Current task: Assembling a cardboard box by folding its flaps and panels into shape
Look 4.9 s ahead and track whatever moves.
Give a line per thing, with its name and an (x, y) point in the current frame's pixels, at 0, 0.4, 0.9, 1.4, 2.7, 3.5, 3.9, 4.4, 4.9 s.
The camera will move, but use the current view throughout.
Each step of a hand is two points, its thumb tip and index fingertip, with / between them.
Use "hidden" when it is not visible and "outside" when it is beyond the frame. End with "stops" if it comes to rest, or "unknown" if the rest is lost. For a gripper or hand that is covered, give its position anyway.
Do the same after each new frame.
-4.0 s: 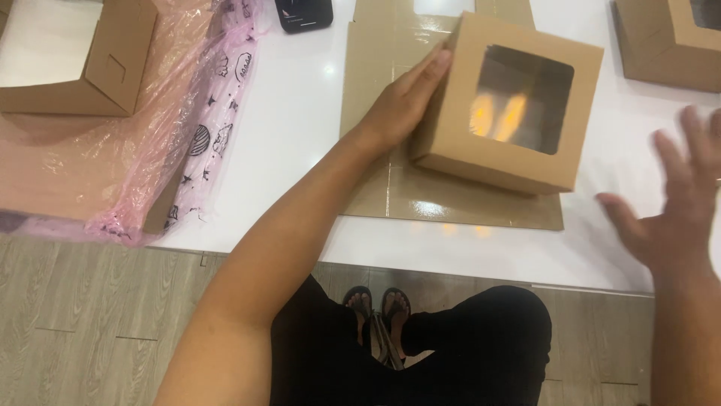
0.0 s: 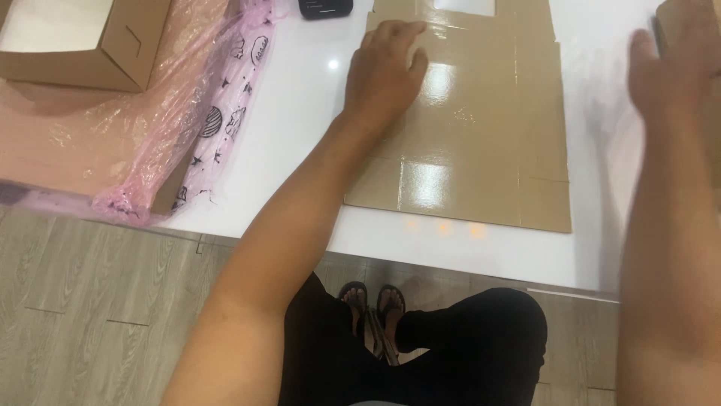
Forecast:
assembled brown window box: (687, 28) outside stops
brown cardboard box blank with window: (462, 96) (468, 92) (475, 88) (486, 79) (499, 62) (515, 61) (545, 60) (527, 69) (500, 74)
left hand: (416, 53)/(423, 28) (416, 75)/(408, 34) (416, 43)/(425, 23) (419, 27)/(431, 13) (411, 36)/(386, 7) (438, 27)/(442, 15) (422, 15)/(454, 26) (468, 11)/(500, 58) (469, 40)/(469, 53)
right hand: (643, 25)/outside (552, 83)/(585, 49) (576, 62)/(604, 31) (583, 80)/(619, 35) (577, 68)/(609, 33) (632, 37)/(641, 20) outside/(701, 20) (585, 52)/(573, 19) (546, 58)/(546, 32)

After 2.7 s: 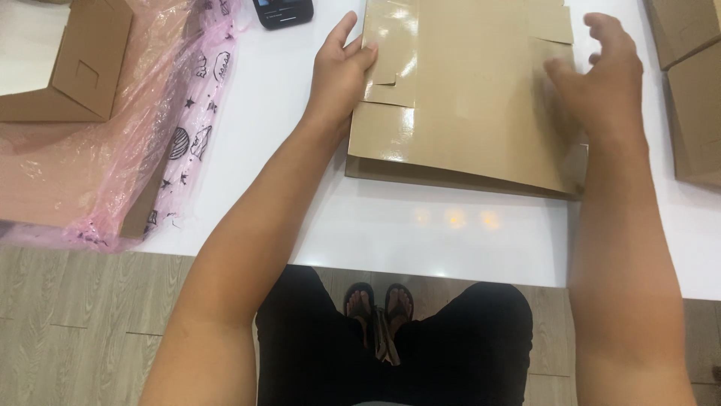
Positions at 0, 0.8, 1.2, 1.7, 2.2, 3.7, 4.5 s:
brown cardboard box blank with window: (467, 62) (477, 63) (500, 61) (479, 72) (458, 78) (451, 106) (454, 112)
left hand: (372, 45)/(350, 16) (390, 36)/(403, 20) (370, 25)/(407, 33) (397, 23)/(456, 61) (416, 47)/(430, 57) (380, 36)/(430, 31) (390, 23)/(365, 16)
right hand: (554, 61)/(587, 20) (602, 26)/(615, 6) (716, 0)/(675, 1) (542, 49)/(537, 12) (508, 57)/(511, 28) (544, 25)/(502, 36) (536, 31)/(507, 45)

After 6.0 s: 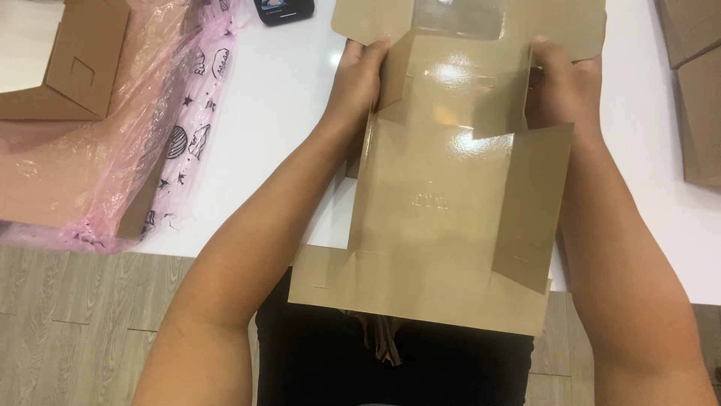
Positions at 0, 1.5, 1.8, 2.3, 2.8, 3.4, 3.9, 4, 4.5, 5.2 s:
brown cardboard box blank with window: (445, 141) (444, 153) (461, 153) (455, 158) (436, 170) (434, 172) (434, 178) (434, 183) (439, 206) (434, 216)
left hand: (386, 39)/(393, 31) (394, 59)/(389, 30) (352, 10)/(419, 16) (385, 10)/outside (431, 54)/outside (405, 41)/(375, 7) (415, 55)/(397, 25) (422, 57)/(406, 30) (400, 30)/(400, 45) (394, 37)/(385, 33)
right hand: (537, 49)/(551, 17) (514, 46)/(533, 2) (502, 53)/outside (496, 57)/outside (494, 50)/(502, 20) (520, 26)/(514, 25) (525, 36)/(521, 43) (556, 11)/(522, 35) (508, 39)/(520, 68) (497, 47)/(510, 44)

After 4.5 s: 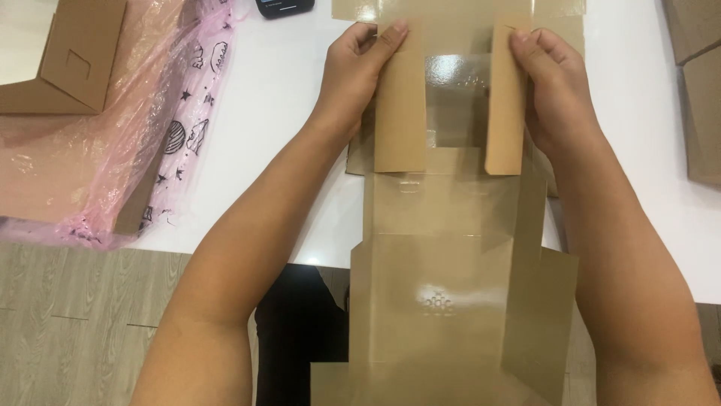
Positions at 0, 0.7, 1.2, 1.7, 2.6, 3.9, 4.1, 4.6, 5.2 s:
brown cardboard box blank with window: (442, 203) (436, 214) (437, 223) (439, 230) (439, 238) (456, 228) (456, 228) (448, 239) (446, 240)
left hand: (404, 22)/(403, 38) (398, 30)/(388, 26) (402, 38)/outside (397, 6)/outside (388, 15)/(398, 12) (390, 13)/(406, 8) (390, 14)/(405, 18) (392, 55)/(426, 43) (404, 57)/(428, 73)
right hand: (514, 33)/(526, 63) (503, 41)/(516, 38) (521, 55)/outside (515, 43)/(527, 1) (534, 24)/(512, 23) (545, 28)/(532, 19) (552, 15)/(530, 22) (531, 59)/(508, 52) (515, 71)/(491, 56)

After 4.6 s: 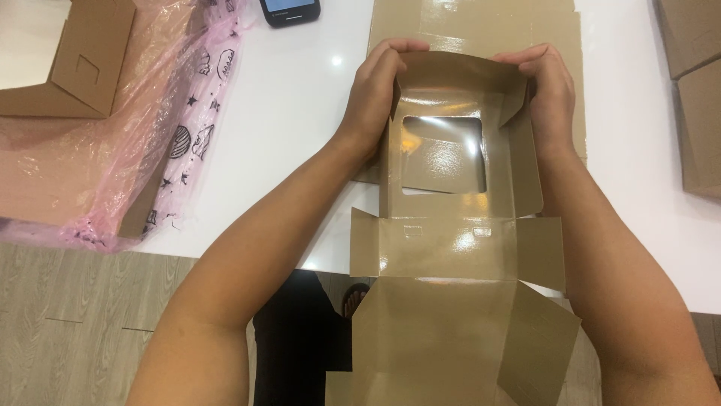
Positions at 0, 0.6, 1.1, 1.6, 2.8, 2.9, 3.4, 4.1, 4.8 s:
brown cardboard box blank with window: (448, 246) (446, 247) (446, 250) (446, 251) (452, 237) (452, 238) (447, 230) (474, 173) (462, 117)
left hand: (396, 66)/(429, 56) (407, 68)/(430, 84) (404, 74)/(427, 93) (404, 72)/(428, 95) (411, 62)/(397, 81) (410, 66)/(400, 85) (397, 27)/(417, 44) (380, 9)/(423, 44) (391, 2)/(409, 14)
right hand: (529, 73)/(508, 65) (514, 84)/(492, 69) (519, 84)/(488, 70) (519, 82)/(486, 71) (523, 59)/(504, 70) (520, 58)/(496, 68) (516, 58)/(507, 57) (636, 17)/(602, 18) (602, 13)/(549, 10)

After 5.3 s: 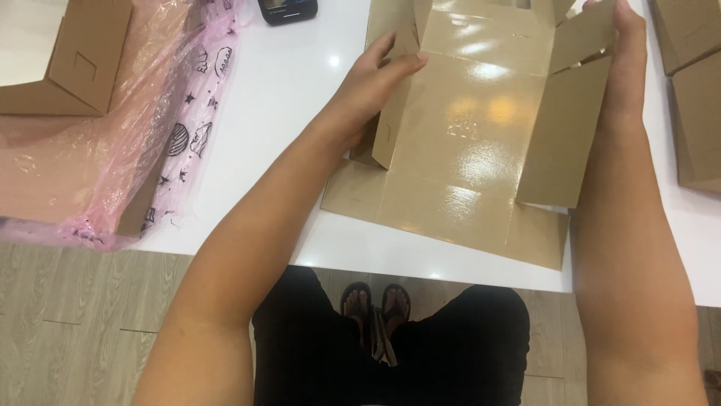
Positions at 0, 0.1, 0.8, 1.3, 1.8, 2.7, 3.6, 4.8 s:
brown cardboard box blank with window: (479, 90) (472, 85) (477, 69) (471, 67) (471, 60) (460, 51) (484, 44) (485, 37)
left hand: (421, 56)/(393, 34) (410, 43)/(416, 12) (415, 31)/(424, 26) (396, 25)/(412, 30) (406, 75)/(402, 104) (418, 103)/(399, 107) (416, 74)/(410, 41) (399, 54)/(382, 42)
right hand: (618, 3)/(586, 12) (617, 3)/(584, 14) (649, 2)/outside (412, 191)/(444, 165) (456, 104)/(462, 107) (470, 139)/(469, 101) (556, 111)/(555, 81) (548, 86)/(570, 66)

